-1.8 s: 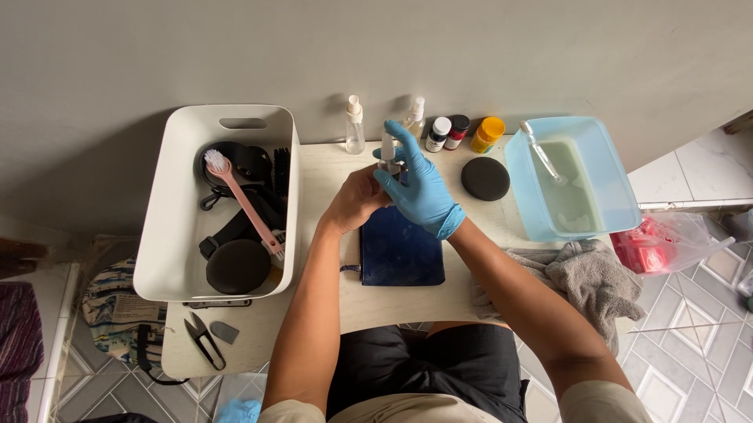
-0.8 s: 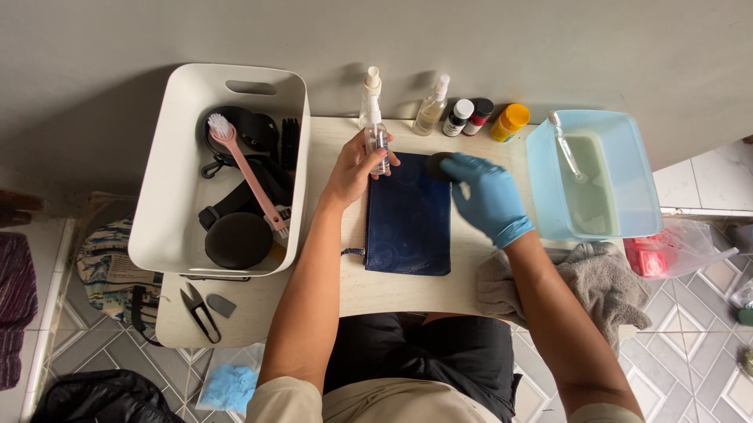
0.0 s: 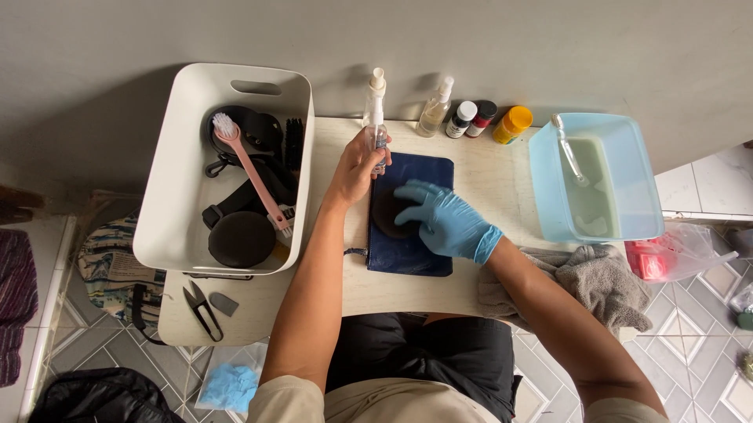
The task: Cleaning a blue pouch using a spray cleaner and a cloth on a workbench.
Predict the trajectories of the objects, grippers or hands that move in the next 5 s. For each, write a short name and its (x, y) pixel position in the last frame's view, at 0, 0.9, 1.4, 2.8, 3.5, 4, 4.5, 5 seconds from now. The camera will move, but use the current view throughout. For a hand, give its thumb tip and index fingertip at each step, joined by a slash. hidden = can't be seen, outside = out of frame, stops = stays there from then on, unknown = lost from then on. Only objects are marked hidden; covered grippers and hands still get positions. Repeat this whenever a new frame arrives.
round black sponge pad: (397, 211) (394, 178) (389, 231) (444, 243) (447, 169) (450, 201) (428, 170) (412, 208)
right hand: (421, 225)/(395, 220) (386, 189)/(383, 169) (384, 248)/(372, 219) (443, 256)/(434, 238) (437, 186)/(443, 155) (446, 218)/(441, 186) (424, 191)/(418, 158) (413, 224)/(397, 193)

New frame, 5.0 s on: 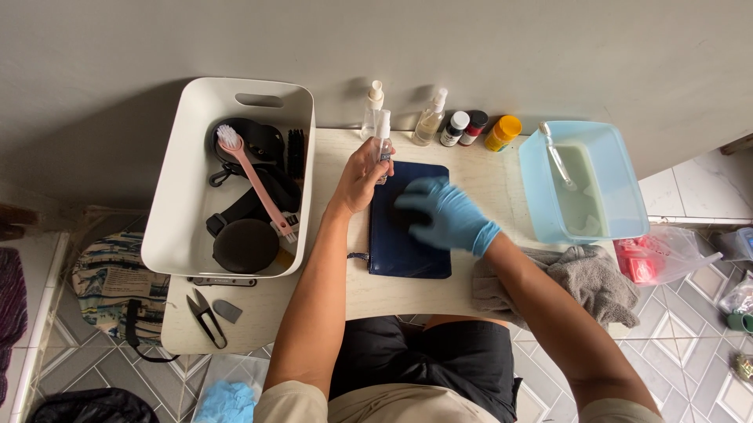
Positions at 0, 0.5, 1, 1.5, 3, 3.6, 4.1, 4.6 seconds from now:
small clear spray bottle with white nozzle: (384, 152) (385, 152) (387, 152) (384, 154) (473, 162) (461, 168) stops
round black sponge pad: (411, 214) (394, 246) (425, 249) (482, 165) hidden (487, 190) stops
left hand: (388, 161)/(394, 155) (390, 163)/(396, 156) (392, 163)/(398, 157) (390, 165)/(397, 158) (372, 172)/(371, 162) (378, 169)/(383, 155) (386, 177)/(400, 153) (388, 186)/(407, 156)
right hand: (413, 229)/(396, 199) (402, 264)/(379, 237) (433, 269)/(417, 248) (483, 177)/(484, 150) (464, 162)/(479, 161) (458, 169)/(465, 166) (476, 161)/(468, 153) (471, 163)/(464, 152)

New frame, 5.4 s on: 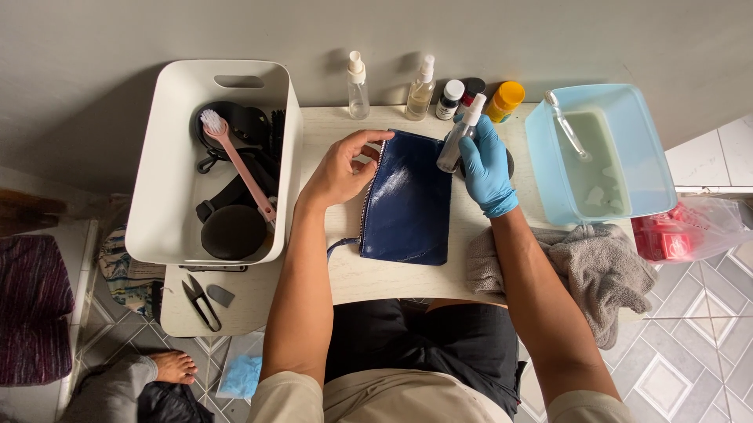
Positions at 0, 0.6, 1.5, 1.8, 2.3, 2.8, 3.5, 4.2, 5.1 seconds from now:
small clear spray bottle with white nozzle: (459, 137) (457, 138) (493, 124) (493, 123) (481, 124) (476, 127) (472, 139) (470, 144) (461, 182)
navy blue zippered pouch: (407, 197) (405, 198) (416, 209) (388, 171) (382, 171) (391, 173) (404, 188) (404, 183) (392, 181)
left hand: (373, 166)/(392, 132) (380, 161)/(391, 132) (388, 178)/(392, 171) (366, 155)/(360, 156) (335, 177)/(349, 187) (385, 209)/(371, 165) (398, 229)/(384, 181) (396, 238)/(382, 187) (389, 224)/(391, 190)
right hand: (464, 136)/(458, 121) (463, 135)/(457, 117) (499, 120)/(489, 110) (504, 119)/(495, 102) (488, 121)/(480, 119) (485, 124)/(479, 119) (482, 137)/(464, 119) (477, 151)/(461, 121) (456, 185)/(452, 177)

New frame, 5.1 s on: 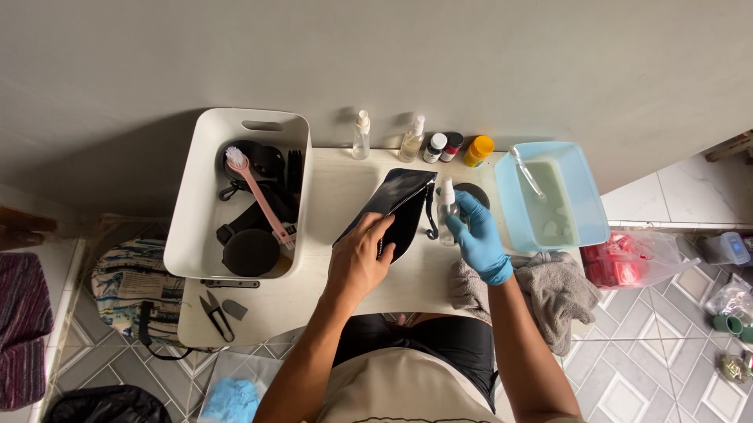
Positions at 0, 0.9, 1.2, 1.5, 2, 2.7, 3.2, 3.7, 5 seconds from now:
small clear spray bottle with white nozzle: (447, 214) (423, 235) (427, 238) (428, 241) (427, 239) (440, 235) (427, 243) (424, 251) (459, 245)
right hand: (444, 216)/(441, 210) (427, 251)/(420, 200) (416, 248)/(417, 208) (419, 249)/(416, 216) (419, 249)/(416, 217) (431, 238)/(430, 209) (419, 252)/(416, 222) (416, 259)/(412, 227) (476, 207)/(440, 246)

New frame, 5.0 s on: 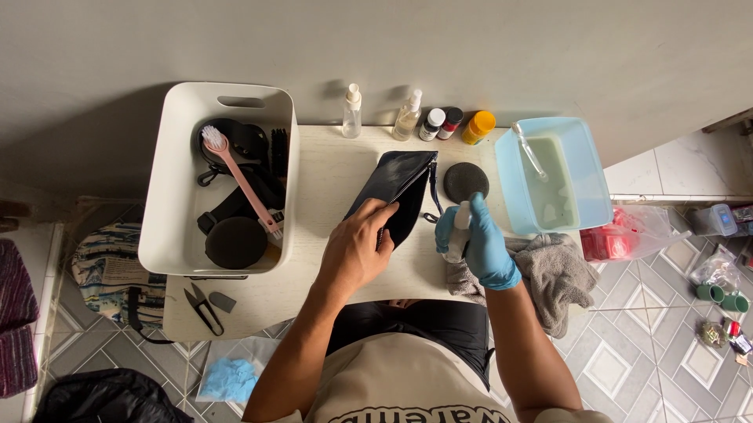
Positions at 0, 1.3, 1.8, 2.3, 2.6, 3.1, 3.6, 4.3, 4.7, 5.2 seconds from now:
small clear spray bottle with white nozzle: (459, 234) (438, 233) (438, 230) (427, 243) (419, 251) (438, 235) (440, 230) (445, 232) (439, 234) (424, 245)
right hand: (478, 194)/(439, 235) (428, 201)/(423, 236) (428, 196)/(423, 230) (414, 216)/(417, 249) (405, 227)/(414, 261) (428, 206)/(426, 238) (430, 199)/(426, 233) (435, 200)/(426, 233) (429, 202)/(425, 236) (413, 218)/(419, 252)

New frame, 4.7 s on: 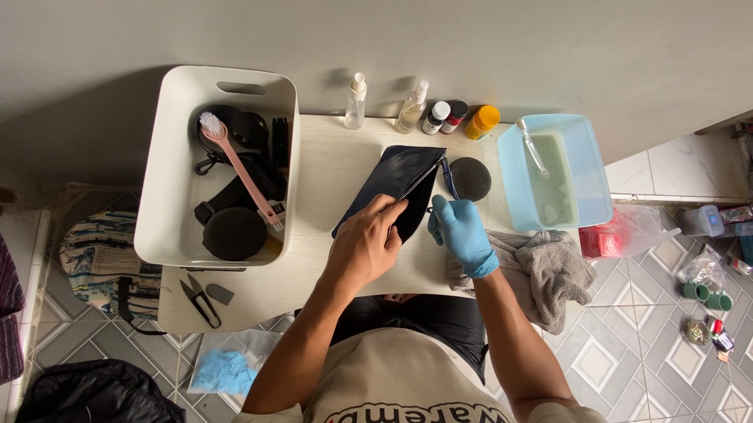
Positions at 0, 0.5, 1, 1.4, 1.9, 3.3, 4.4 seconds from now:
small clear spray bottle with white nozzle: (441, 229) (427, 240) (423, 249) (443, 228) (442, 229) (445, 226) (466, 146)
right hand: (432, 197)/(427, 231) (416, 213)/(421, 247) (411, 223)/(415, 257) (434, 197)/(430, 231) (431, 202)/(427, 235) (436, 197)/(429, 230) (453, 146)/(476, 126)

